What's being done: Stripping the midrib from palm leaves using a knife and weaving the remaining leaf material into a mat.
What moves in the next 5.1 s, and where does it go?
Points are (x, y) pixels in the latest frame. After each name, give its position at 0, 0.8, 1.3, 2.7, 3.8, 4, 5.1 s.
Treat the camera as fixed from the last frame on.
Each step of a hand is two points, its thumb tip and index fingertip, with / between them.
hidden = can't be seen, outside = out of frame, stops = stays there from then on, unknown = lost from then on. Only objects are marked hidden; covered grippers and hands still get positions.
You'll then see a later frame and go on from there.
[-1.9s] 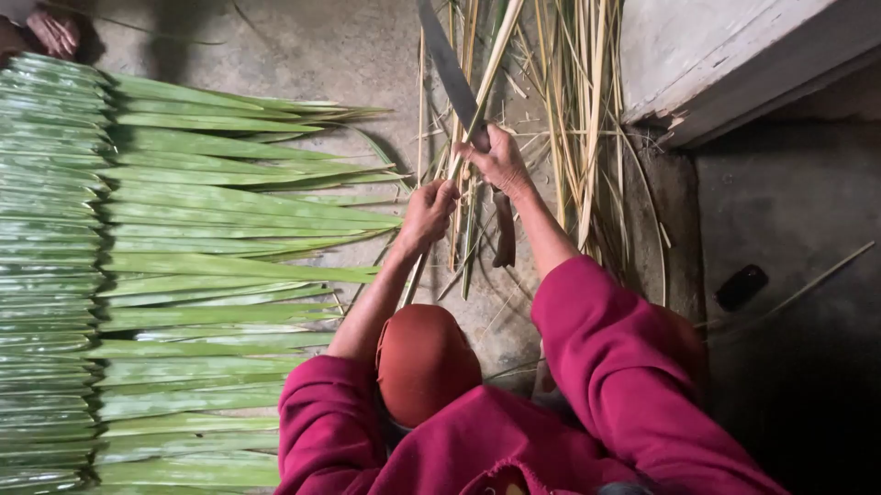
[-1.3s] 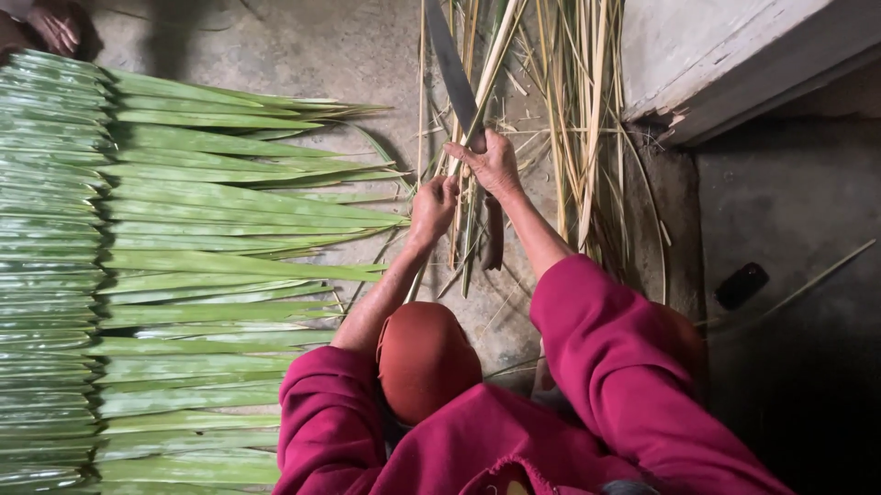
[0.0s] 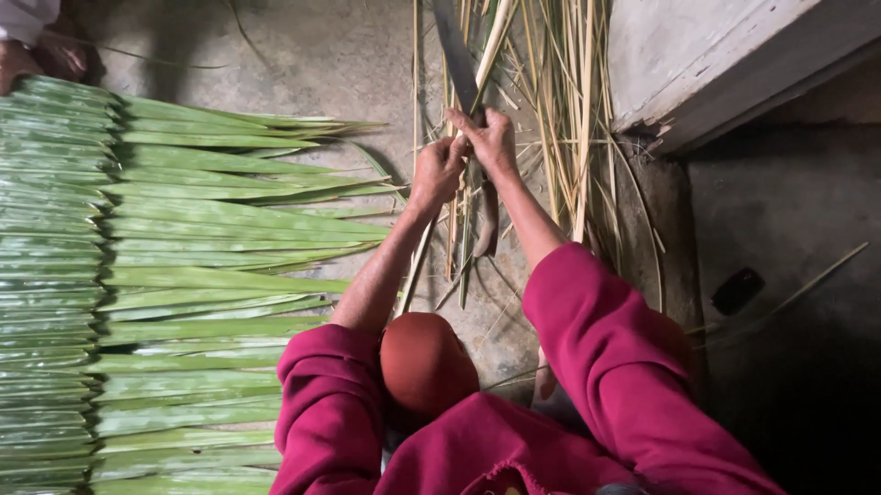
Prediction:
long knife with wooden handle: (469, 107) (478, 98) (474, 99) (483, 89) (478, 88) (484, 84) (470, 86)
left hand: (460, 139)/(469, 155) (468, 139)/(463, 149) (459, 128)/(459, 137) (463, 132)/(465, 160) (461, 119)/(469, 140) (460, 129)/(464, 159) (458, 125)/(463, 147)
right hand: (447, 113)/(470, 133) (459, 98)/(461, 101) (447, 102)/(466, 118) (459, 81)/(464, 97) (459, 82)/(469, 104) (461, 74)/(468, 96) (450, 89)/(470, 115)

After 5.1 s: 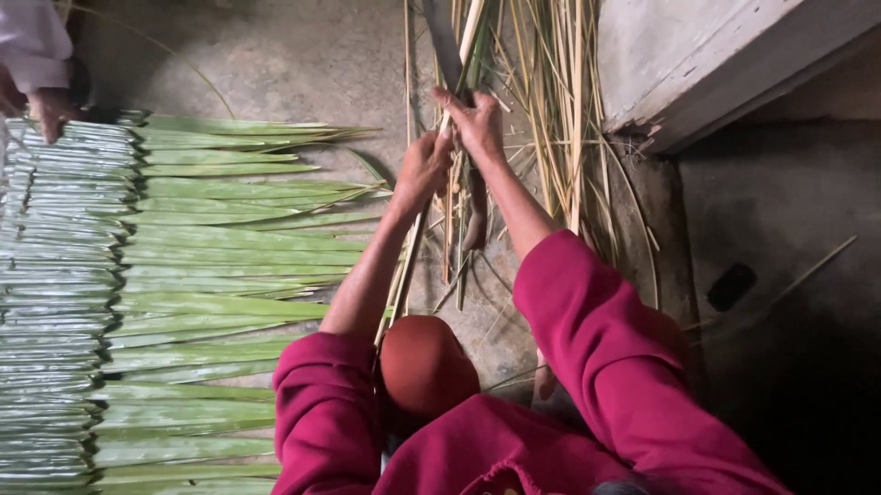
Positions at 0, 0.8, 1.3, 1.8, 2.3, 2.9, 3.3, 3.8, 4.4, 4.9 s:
long knife with wooden handle: (458, 92) (459, 94) (458, 96) (467, 90) (455, 103) (454, 100) (453, 99) (452, 106) (439, 113) (434, 117)
thick pale palm midrib: (447, 120) (447, 122) (445, 122) (451, 120) (444, 120) (442, 120) (442, 122) (441, 125) (434, 124) (430, 126)
left hand: (448, 130)/(454, 152) (442, 145)/(449, 168) (446, 133)/(452, 155) (442, 155)/(450, 178) (440, 123)/(449, 149) (440, 137)/(443, 162) (441, 132)/(443, 152) (437, 130)/(448, 153) (427, 147)/(437, 167) (423, 147)/(435, 167)
right hand: (439, 96)/(460, 121) (434, 94)/(452, 119) (437, 96)/(455, 120) (445, 86)/(459, 110) (431, 97)/(447, 119) (428, 102)/(458, 126) (430, 100)/(449, 123) (429, 99)/(449, 120) (415, 117)/(445, 137) (405, 122)/(440, 139)

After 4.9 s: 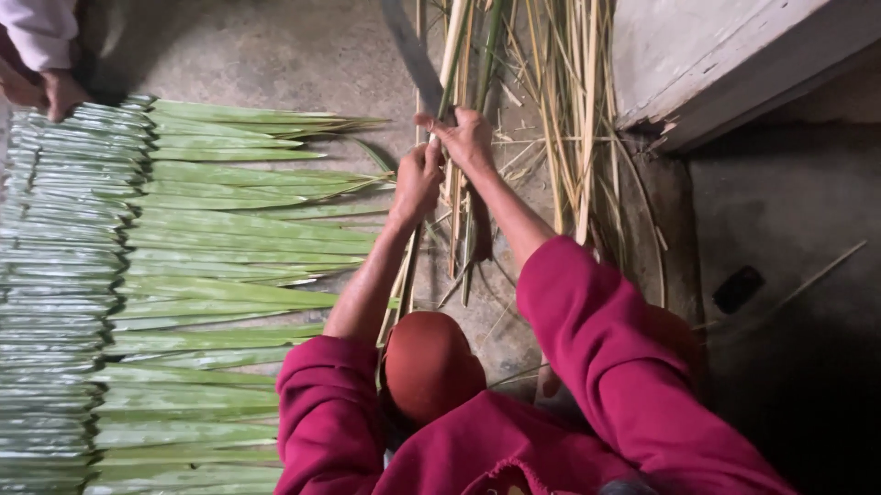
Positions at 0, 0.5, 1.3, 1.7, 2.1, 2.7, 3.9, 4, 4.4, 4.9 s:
long knife with wooden handle: (443, 111) (448, 101) (442, 98) (444, 88) (452, 73) (452, 71) (468, 60) (470, 63) (472, 55) (472, 55)
thick pale palm midrib: (439, 121) (442, 124) (436, 113) (437, 113) (437, 109) (436, 108) (449, 95) (450, 96) (455, 88) (460, 79)
left hand: (432, 142)/(443, 163) (435, 165)/(443, 185) (434, 123)/(445, 145) (432, 155)/(439, 174) (436, 141)/(441, 158) (431, 132)/(442, 154) (438, 119)/(448, 139) (444, 118)/(447, 138) (444, 109)/(452, 133) (452, 76)/(466, 108)
right hand: (414, 116)/(449, 134) (421, 101)/(450, 121) (405, 104)/(437, 125) (419, 88)/(446, 107) (425, 80)/(451, 101) (429, 74)/(449, 99) (448, 52)/(462, 84) (446, 59)/(459, 84) (455, 48)/(464, 80) (457, 53)/(471, 81)

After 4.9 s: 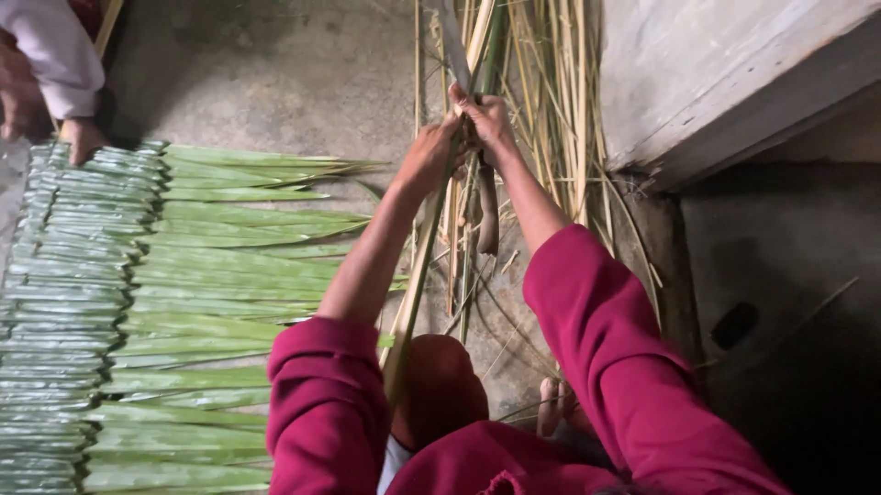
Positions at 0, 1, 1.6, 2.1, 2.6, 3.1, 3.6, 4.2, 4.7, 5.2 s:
long knife with wooden handle: (469, 96) (478, 98) (462, 105) (457, 115) (452, 113) (449, 117) (435, 154) (452, 122) (447, 158) (454, 114)
thick pale palm midrib: (458, 117) (476, 111) (459, 114) (463, 102) (466, 111) (466, 109) (449, 111) (470, 112) (459, 110) (469, 94)
left hand: (452, 113)/(464, 142) (468, 111)/(479, 145) (458, 97)/(468, 104) (456, 105)/(460, 120) (453, 93)/(463, 110) (452, 94)/(463, 101) (440, 89)/(453, 104) (459, 92)/(469, 112) (449, 76)/(463, 93) (461, 92)/(472, 108)
right hand: (456, 94)/(468, 119) (477, 105)/(484, 129) (445, 112)/(463, 131) (447, 123)/(471, 143) (457, 116)/(448, 128) (446, 118)/(456, 141) (436, 165)/(451, 187) (450, 123)/(466, 151) (449, 167)/(458, 187) (455, 114)/(468, 146)

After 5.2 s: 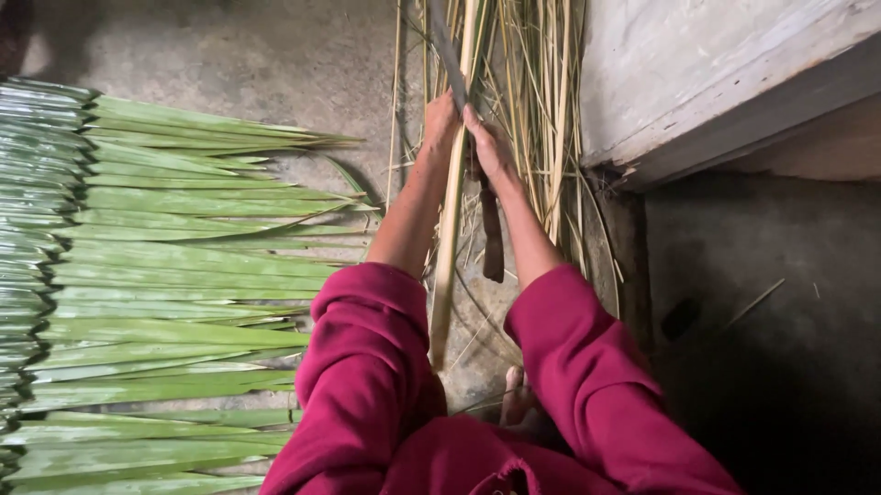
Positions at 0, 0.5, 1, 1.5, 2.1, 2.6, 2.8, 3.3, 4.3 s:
long knife with wooden handle: (464, 107) (463, 113) (462, 133) (471, 119) (467, 121) (470, 124) (471, 125) (459, 153) (468, 138)
left hand: (457, 86)/(464, 103) (457, 85)/(466, 103) (458, 82)/(464, 105) (466, 88)/(473, 126) (463, 93)/(464, 124) (460, 94)/(464, 123) (458, 92)/(465, 124) (446, 85)/(451, 112) (462, 91)/(466, 113)
right hand: (467, 108)/(473, 142) (467, 118)/(465, 157) (468, 139)/(478, 177) (477, 121)/(481, 159) (475, 123)/(471, 165) (478, 126)/(470, 122) (480, 129)/(452, 144) (468, 152)/(462, 190) (485, 132)/(478, 169)

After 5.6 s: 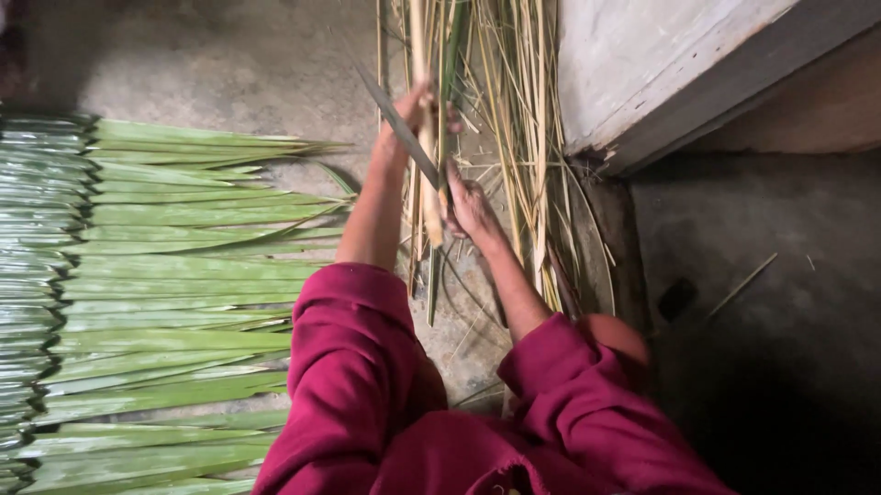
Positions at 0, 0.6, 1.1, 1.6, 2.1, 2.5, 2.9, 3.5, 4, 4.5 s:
long knife with wooden handle: (438, 182) (498, 136) (518, 135) (515, 139) (510, 141) (494, 149) (473, 150) (475, 143) (473, 130) (487, 136)
thick pale palm midrib: (421, 76) (416, 58) (438, 88) (425, 113) stops
thin pale palm strip: hidden hidden (379, 198) (379, 231) (358, 248) (369, 215) (374, 198) (396, 137) (425, 142) (446, 144)
left hand: (427, 74)/(439, 85) (413, 116)/(410, 123) (387, 249)/(366, 245) (365, 325)/(359, 303) (364, 316)/(360, 320) (365, 222)/(354, 215) (383, 209)/(372, 205) (393, 135)/(405, 135) (432, 126)/(441, 134) (461, 125)/(462, 131)
right hand: (453, 165)/(451, 212) (495, 147)/(498, 183) (528, 133)/(509, 171) (526, 137)/(512, 173) (521, 137)/(504, 172) (504, 140)/(493, 174) (483, 141)/(475, 176) (467, 144)/(468, 149) (461, 130)/(478, 142) (465, 138)/(474, 127)

